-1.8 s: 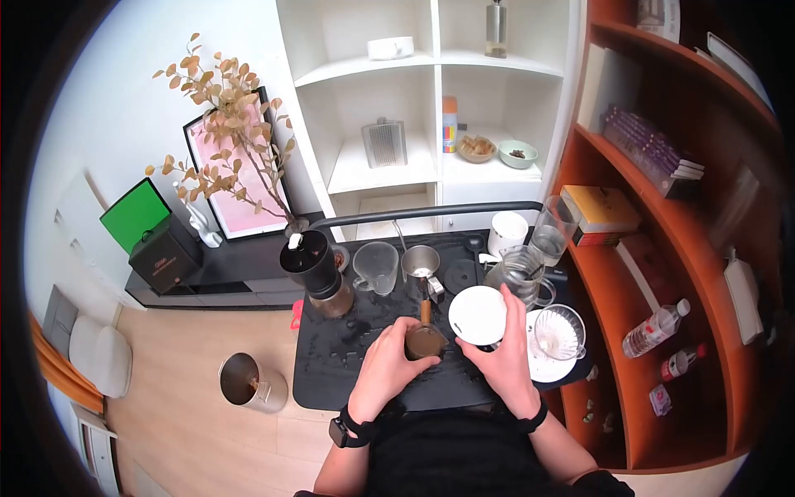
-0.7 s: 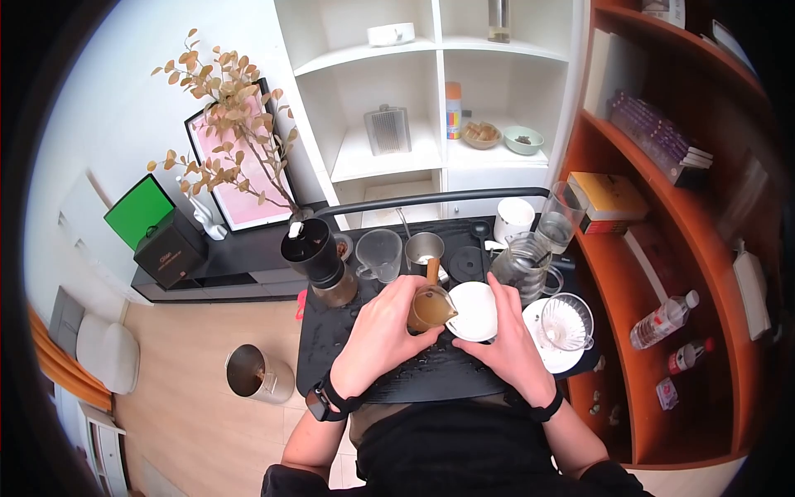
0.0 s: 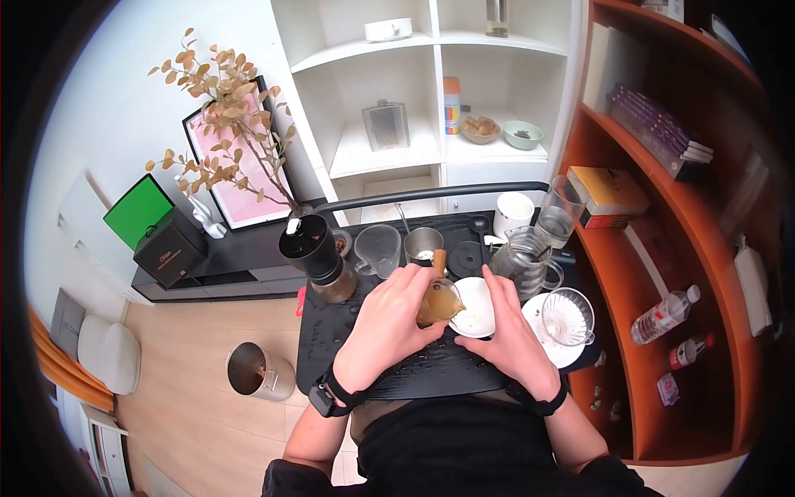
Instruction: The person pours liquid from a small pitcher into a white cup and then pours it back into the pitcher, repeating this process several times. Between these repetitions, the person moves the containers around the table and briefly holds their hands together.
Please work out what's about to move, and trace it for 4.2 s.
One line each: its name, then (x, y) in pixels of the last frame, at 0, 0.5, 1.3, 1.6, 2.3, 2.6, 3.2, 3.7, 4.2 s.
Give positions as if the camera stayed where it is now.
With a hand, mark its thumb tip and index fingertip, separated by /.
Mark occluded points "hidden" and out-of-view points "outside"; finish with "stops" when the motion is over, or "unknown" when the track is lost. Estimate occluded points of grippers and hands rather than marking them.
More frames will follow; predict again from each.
small glass pitcher with wooden handle: (439, 304) (447, 301) (454, 290) (453, 289) (413, 321) (424, 325) (429, 312) (433, 318) (433, 319)
wide white cup with handle: (473, 307) (474, 307) (474, 308) (475, 308) (476, 303) (476, 298) (473, 285) (467, 286) (462, 289)
left hand: (441, 319)/(438, 276) (438, 317)/(450, 275) (436, 305)/(470, 273) (439, 307)/(469, 272) (430, 338)/(405, 301) (439, 341)/(417, 305) (445, 329)/(426, 290) (451, 331)/(429, 295) (453, 335)/(429, 300)
right hand: (461, 340)/(486, 266) (463, 341)/(488, 265) (461, 339)/(488, 266) (463, 339)/(484, 265) (465, 334)/(497, 258) (467, 329)/(498, 252) (472, 319)/(483, 238) (473, 318)/(473, 240) (471, 322)/(461, 247)

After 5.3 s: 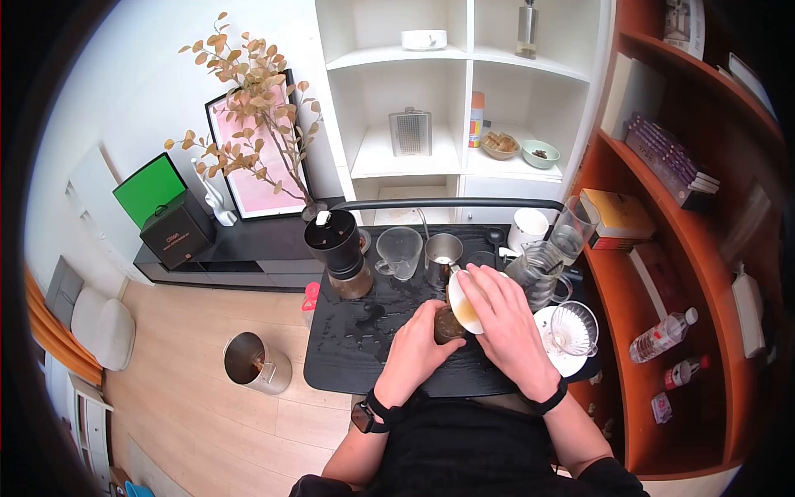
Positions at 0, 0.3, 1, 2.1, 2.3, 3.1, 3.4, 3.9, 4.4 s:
small glass pitcher with wooden handle: (447, 326) (448, 325) (451, 324) (452, 326) (454, 325) (453, 324) (447, 318) (455, 297) (483, 294)
wide white cup with handle: (468, 301) (467, 302) (494, 312) (509, 316) stops
left hand: (462, 341)/(444, 309) (461, 340)/(443, 307) (459, 341)/(443, 307) (459, 344)/(445, 303) (464, 343)/(451, 303) (461, 340)/(452, 303) (452, 334)/(446, 296) (462, 310)/(453, 265) (483, 310)/(487, 264)
right hand: (485, 321)/(462, 271) (484, 322)/(459, 274) (485, 339)/(513, 274) (568, 303)/(579, 299) (561, 297)/(575, 304) (523, 326)/(544, 332) (523, 324)/(542, 330) (522, 324)/(541, 330) (531, 310)/(541, 326)

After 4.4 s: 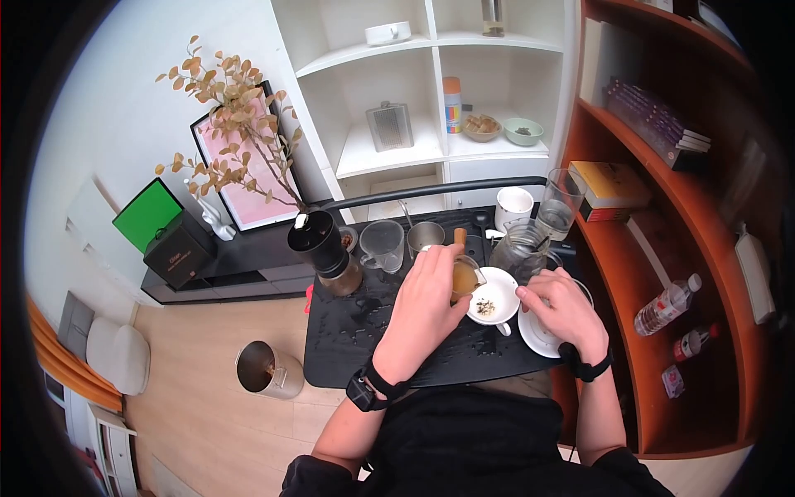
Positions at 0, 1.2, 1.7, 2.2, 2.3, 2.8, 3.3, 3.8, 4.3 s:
small glass pitcher with wooden handle: (462, 278) (492, 286) (491, 287) (491, 287) (491, 287) (489, 278) (490, 279) (490, 278) (479, 285)
left hand: (466, 294)/(462, 247) (482, 305)/(495, 257) (476, 300)/(493, 255) (473, 300)/(492, 261) (474, 299)/(493, 262) (472, 296)/(502, 252) (473, 296)/(509, 254) (474, 297)/(513, 256) (466, 302)/(481, 248)
right hand: (517, 291)/(531, 306) (518, 274)/(526, 294) stops

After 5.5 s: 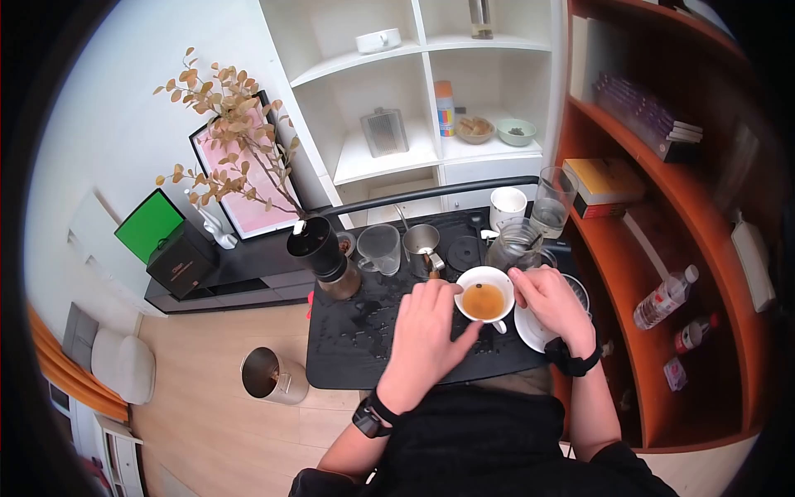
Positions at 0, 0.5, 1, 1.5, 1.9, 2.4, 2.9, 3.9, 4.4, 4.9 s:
small glass pitcher with wooden handle: (434, 302) (434, 302) (434, 302) (434, 302) (434, 302) (441, 312) (466, 312) stops
wide white cup with handle: (484, 296) (491, 294) (486, 292) (395, 292) (379, 303) (399, 302) (424, 302) (417, 296) (429, 293) (437, 294)
left hand: (473, 326)/(459, 289) (512, 319)/(467, 263) (498, 316)/(458, 253) (410, 316)/(363, 257) (393, 325)/(353, 277) (412, 324)/(374, 274) (441, 325)/(396, 272) (434, 319)/(379, 268) (435, 318)/(397, 260) (437, 322)/(412, 259)

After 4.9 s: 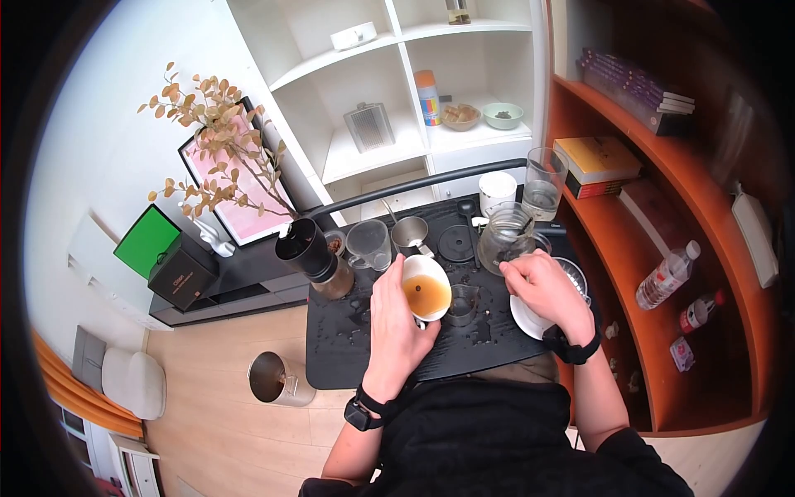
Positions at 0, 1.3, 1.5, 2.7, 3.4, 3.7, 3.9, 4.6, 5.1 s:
wide white cup with handle: (424, 288) (434, 283) (436, 283) (440, 285) (441, 294) (428, 292) (443, 279) (389, 290) (403, 296)
left hand: (430, 316)/(397, 254) (430, 314)/(443, 253) (430, 314)/(444, 254) (438, 306)/(455, 258) (433, 324)/(435, 263) (416, 322)/(429, 270) (434, 309)/(470, 269) (414, 311)/(356, 268) (427, 316)/(372, 274)

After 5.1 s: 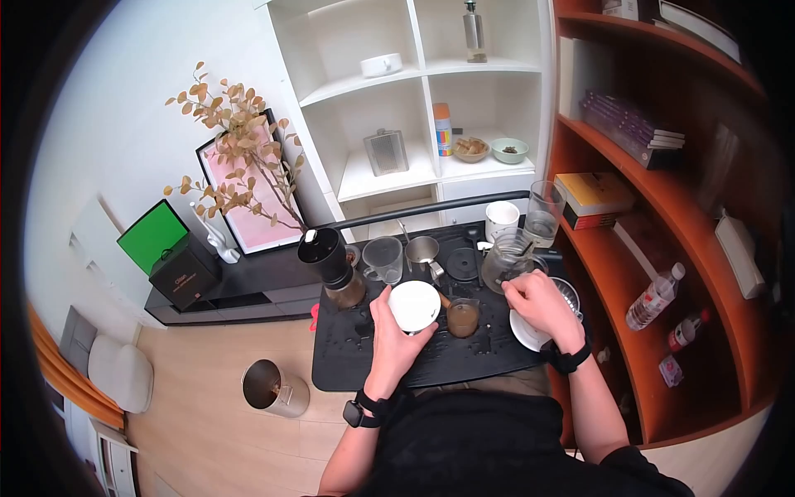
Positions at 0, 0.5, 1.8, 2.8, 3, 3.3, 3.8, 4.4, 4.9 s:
small glass pitcher with wooden handle: (462, 317) (462, 317) (498, 298) (386, 315) (390, 316) (398, 311) stops
wide white cup with handle: (414, 306) (417, 305) (417, 304) (417, 304) (417, 304) (417, 304) (422, 304) (453, 302) (451, 304)
left hand: (434, 326)/(387, 284) (438, 325)/(389, 280) (481, 321)/(494, 269) (378, 334)/(371, 292) (382, 336)/(374, 295) (399, 344)/(384, 283) (427, 331)/(400, 269) (460, 330)/(429, 269) (386, 317)/(363, 288)

